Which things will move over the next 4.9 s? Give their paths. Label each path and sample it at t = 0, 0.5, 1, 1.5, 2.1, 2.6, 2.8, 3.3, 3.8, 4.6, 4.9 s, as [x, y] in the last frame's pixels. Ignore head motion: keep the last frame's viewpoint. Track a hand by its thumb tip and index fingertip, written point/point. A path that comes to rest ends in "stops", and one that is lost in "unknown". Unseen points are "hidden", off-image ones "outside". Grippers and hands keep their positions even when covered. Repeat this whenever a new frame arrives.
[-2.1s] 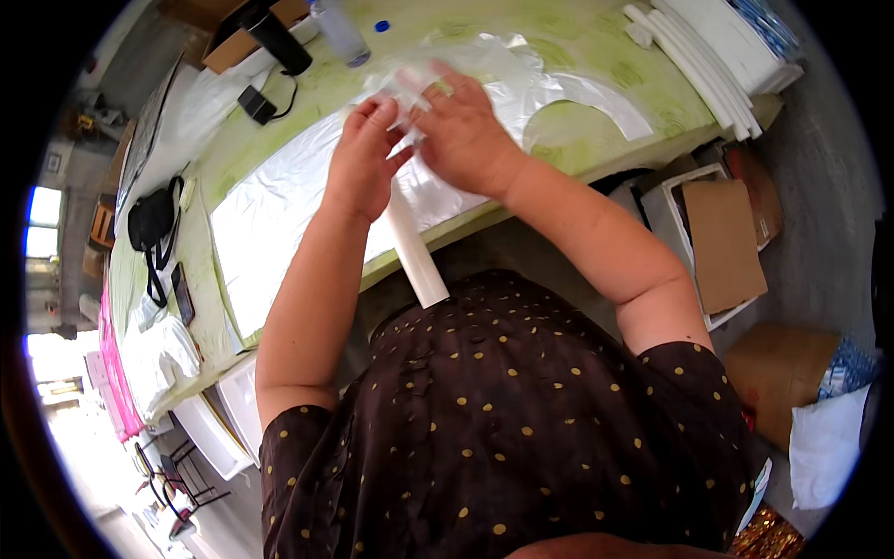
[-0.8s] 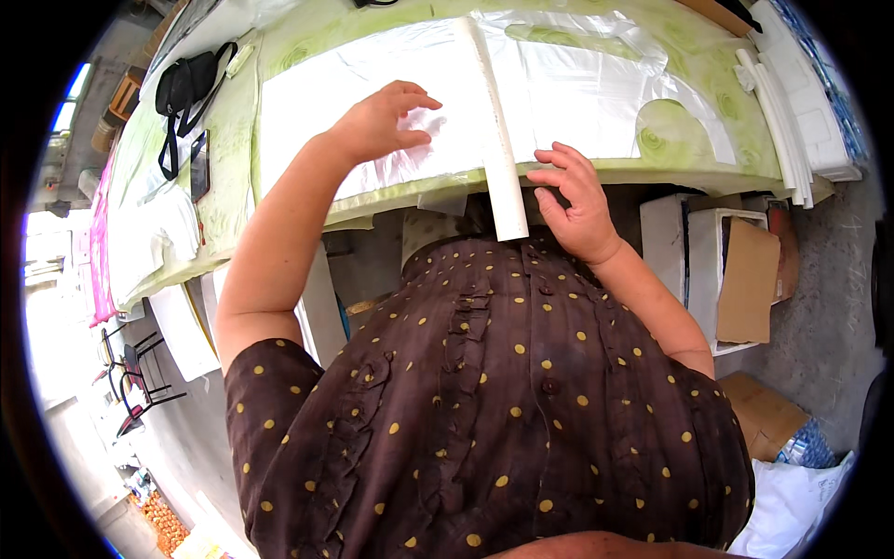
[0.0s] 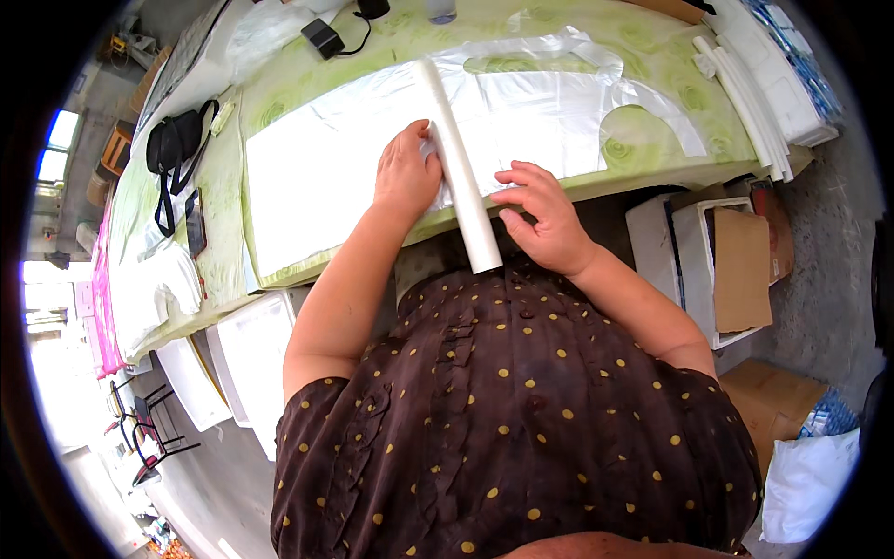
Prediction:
cream-white tube: [453, 159] [447, 157] [410, 168] [409, 171] [410, 168] [403, 175] [400, 175] [318, 208] [252, 224] [423, 181] [489, 174]
thin translucent plastic sheet: [412, 154] [420, 138] [391, 146] [407, 143] [410, 142] [378, 151] [369, 158] [312, 184] [250, 206] [411, 162] [465, 146]
left hand: [429, 155]/[421, 123] [439, 152]/[452, 132] [421, 175]/[422, 142] [417, 180]/[422, 146] [422, 175]/[420, 141] [427, 172]/[441, 145] [409, 181]/[412, 158] [336, 222]/[316, 195] [264, 214]/[232, 199] [419, 125]/[397, 108] [400, 111]/[378, 88]
right hand: [507, 216]/[496, 199] [462, 218]/[453, 198] [423, 129]/[411, 100] [601, 44]/[632, 37] [505, 88]/[517, 62] [392, 190]/[376, 175] [422, 207]/[406, 199] [482, 239]/[470, 233] [500, 233]/[491, 228] [438, 225]/[425, 166] [525, 230]/[504, 183]

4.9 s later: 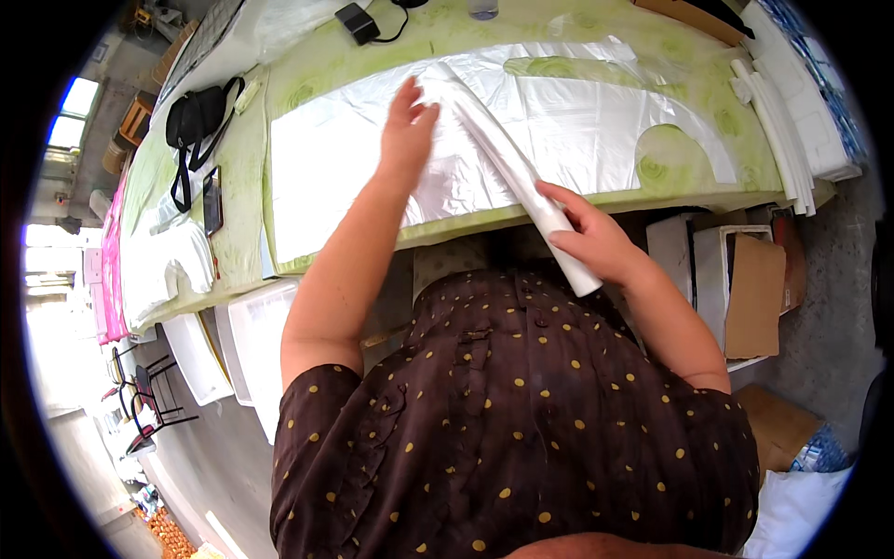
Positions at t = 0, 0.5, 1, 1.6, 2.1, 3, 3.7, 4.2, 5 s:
cream-white tube: [522, 182] [545, 193] [540, 192] [547, 205] [635, 302] [533, 125] [558, 105] stops
thin translucent plastic sheet: [500, 150] [509, 151] [504, 151] [511, 161] [509, 148] [498, 205] [502, 203] [486, 169] [495, 211]
left hand: [435, 106]/[413, 80] [437, 98]/[435, 78] [437, 74]/[432, 89] [441, 91]/[436, 92] [446, 78]/[432, 67] [481, 227]/[519, 202] [483, 209]/[472, 156] [487, 189]/[477, 131] [475, 219]/[489, 187]
right hand: [553, 242]/[536, 191] [580, 256]/[562, 206] [573, 258]/[553, 207] [598, 306]/[602, 237] [660, 383]/[666, 339] [609, 162]/[593, 124] [511, 197]/[507, 190] [498, 170]/[501, 145] [527, 203]/[506, 189]

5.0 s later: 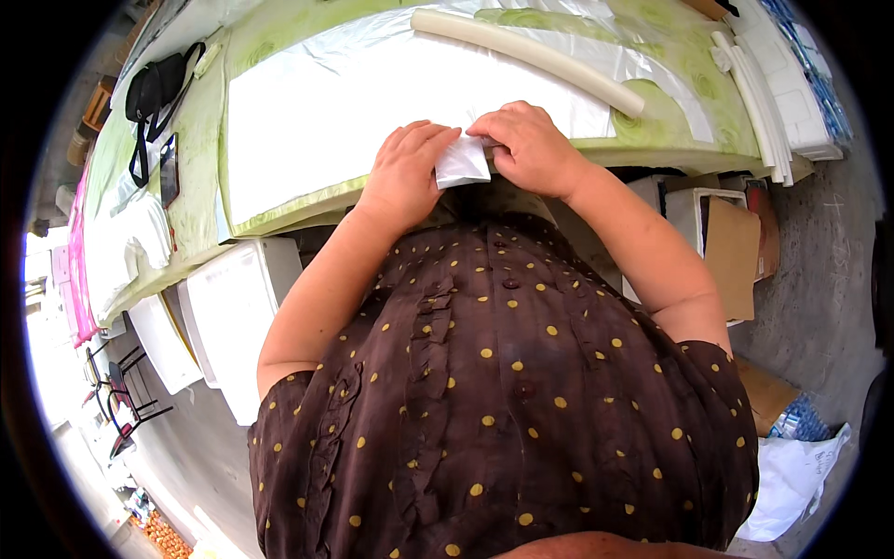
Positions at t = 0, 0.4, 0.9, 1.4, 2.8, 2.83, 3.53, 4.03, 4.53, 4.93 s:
thin translucent plastic sheet: [462, 158] [457, 125] [463, 110] [469, 116] [475, 120] [472, 127] [437, 198] [325, 224] [253, 291] [270, 279]
left hand: [440, 166]/[456, 132] [434, 129]/[428, 102] [461, 137]/[460, 87] [462, 142]/[453, 95] [437, 179]/[420, 149] [430, 178]/[421, 157] [433, 194]/[436, 181] [311, 239]/[295, 231] [246, 283]/[239, 273] [262, 272]/[260, 259]
right hand: [496, 149]/[473, 135] [482, 130]/[485, 128] [480, 128]/[487, 125] [481, 128]/[467, 89] [479, 133]/[462, 101] [478, 140]/[460, 109] [440, 174]/[438, 155] [425, 185]/[420, 169] [441, 191]/[434, 181] [446, 195]/[438, 183]

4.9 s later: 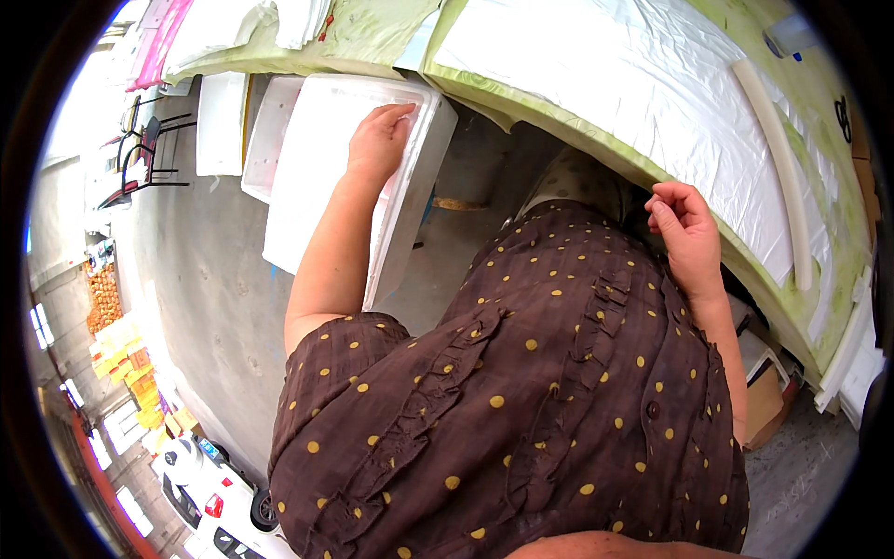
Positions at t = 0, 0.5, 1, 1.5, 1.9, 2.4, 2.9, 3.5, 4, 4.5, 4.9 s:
cream-white tube: [784, 168] [773, 156] [741, 164] [734, 168] [737, 172] [737, 172] [737, 172] [737, 172] [737, 172] [734, 161] [725, 152]
thin translucent plastic sheet: hidden hidden [674, 105] [674, 105] [719, 153] [722, 161] [733, 158] [689, 61] [628, 80] [660, 90] [672, 98]
left hand: [402, 119]/[408, 106] [415, 76]/[408, 61] [727, 200]/[744, 176] [718, 205]/[740, 171] [756, 232]/[767, 207] [763, 214]/[754, 200] [772, 210]/[767, 195] [750, 47]/[743, 29] [662, 47]/[675, 22] [693, 143]/[719, 103] [724, 140]/[730, 127]
right hand: [656, 205]/[656, 189] [790, 243]/[805, 217] [697, 230]/[734, 196] [723, 248]/[744, 222] [738, 266]/[749, 253] [738, 289]/[748, 280] [794, 217]/[817, 204] [799, 219]/[820, 207] [795, 218]/[807, 205] [713, 202]/[724, 181] [730, 193]/[739, 178]

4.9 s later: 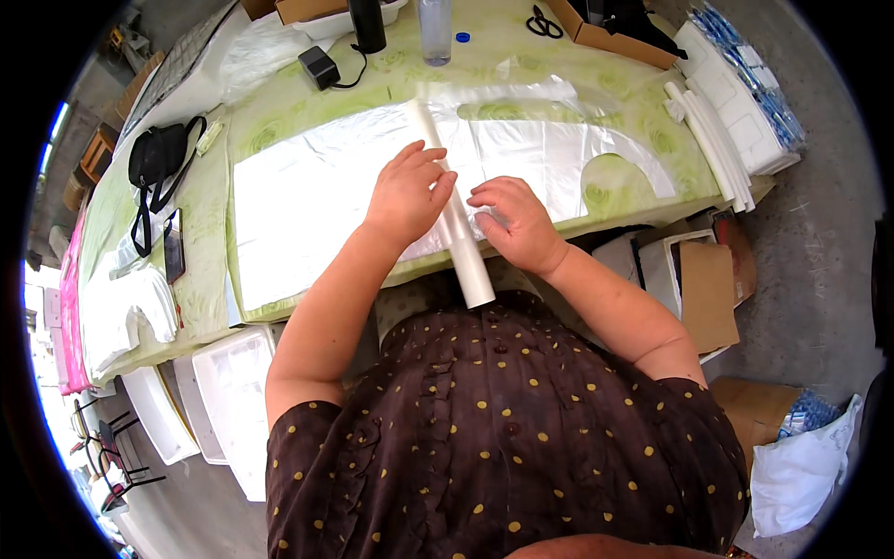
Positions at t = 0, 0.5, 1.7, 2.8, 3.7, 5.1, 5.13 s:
cream-white tube: [448, 200] [413, 207] [411, 210] [325, 241] [281, 227] [480, 228] [481, 228]
thin translucent plastic sheet: [419, 182] [402, 190] [403, 191] [323, 206] [269, 197] [446, 202] [446, 202]
left hand: [448, 187]/[448, 171] [423, 222]/[422, 188] [419, 216]/[419, 186] [335, 255]/[331, 240] [276, 208]/[251, 186] [384, 139]/[381, 139] [385, 139]/[381, 142]
right hand: [480, 219]/[475, 202] [421, 151]/[422, 123] [426, 188]/[411, 149] [475, 277]/[466, 269] [460, 284]/[448, 253] [533, 304]/[514, 252] [534, 304]/[515, 253]

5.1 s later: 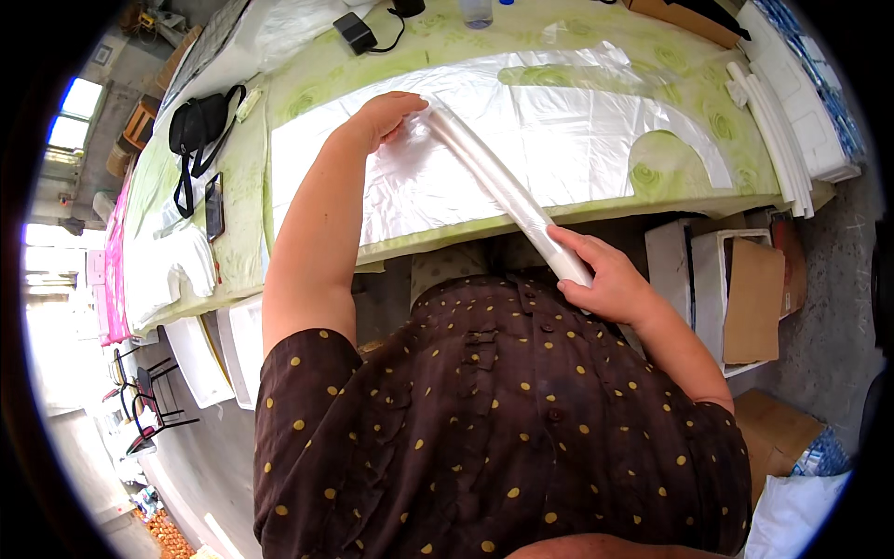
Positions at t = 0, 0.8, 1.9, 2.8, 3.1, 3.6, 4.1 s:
cream-white tube: [514, 200] [588, 269] [522, 181] [542, 103] stops
thin translucent plastic sheet: [492, 168] [499, 169] [496, 232] [505, 211] [479, 173] [487, 178] [488, 228]
left hand: [424, 102]/[422, 105] [436, 109]/[427, 111] [478, 243]/[510, 217] [491, 235]/[497, 204] [471, 211]/[448, 160] [499, 210]/[481, 154] [468, 244]/[487, 201]
right hand: [567, 285]/[552, 228] [637, 364]/[634, 309] [606, 208]/[601, 173] [515, 216]/[505, 198] [496, 178]/[497, 179] [489, 160]/[496, 150] [510, 231]/[507, 207]

